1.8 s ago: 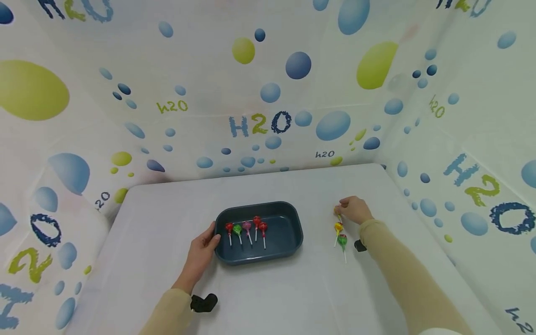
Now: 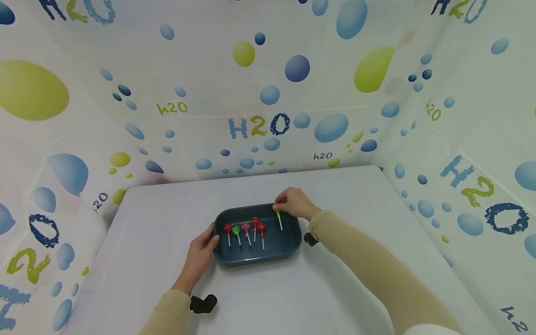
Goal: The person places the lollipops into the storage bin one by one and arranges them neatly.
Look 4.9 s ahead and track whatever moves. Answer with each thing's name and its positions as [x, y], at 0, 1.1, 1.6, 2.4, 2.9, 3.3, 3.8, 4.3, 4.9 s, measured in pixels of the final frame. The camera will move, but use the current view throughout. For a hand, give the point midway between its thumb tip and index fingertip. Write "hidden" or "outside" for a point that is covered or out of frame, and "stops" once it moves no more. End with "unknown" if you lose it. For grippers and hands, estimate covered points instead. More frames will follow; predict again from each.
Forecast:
yellow lollipop: [277, 212] [270, 231] [270, 230] stops
right hand: [268, 206] [261, 221] [262, 220] [262, 221] [287, 196] [340, 205] [337, 235] [334, 239] [334, 232]

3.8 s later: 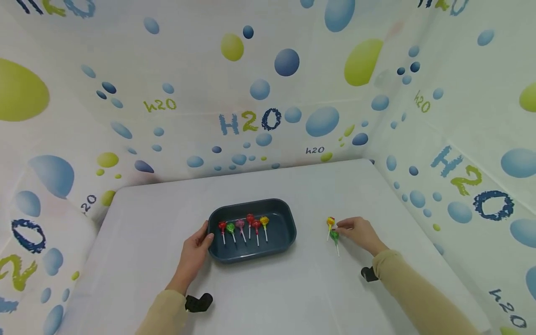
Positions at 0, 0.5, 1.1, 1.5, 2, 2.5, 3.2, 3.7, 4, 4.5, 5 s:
green lollipop: [335, 238] [335, 239] [335, 234] [316, 215] [275, 214] [272, 222] [273, 228] [272, 226] [273, 226] [273, 224] [273, 221]
right hand: [331, 229] [328, 234] [328, 227] [309, 211] [269, 209] [264, 208] [262, 212] [263, 214] [264, 215] [264, 214] [271, 200]

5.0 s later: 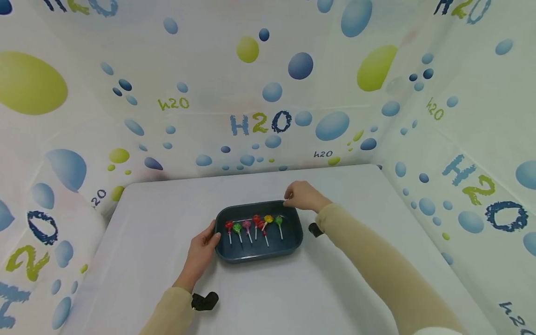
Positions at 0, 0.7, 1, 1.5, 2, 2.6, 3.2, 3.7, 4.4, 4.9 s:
yellow lollipop: [337, 227] [337, 227] [337, 227] [337, 228] [335, 222] [306, 208] [284, 220] [287, 229] [289, 235] [289, 235]
right hand: [279, 202] [341, 207] [336, 220] [331, 224] [327, 216] [298, 202] [277, 214] [278, 217] stops

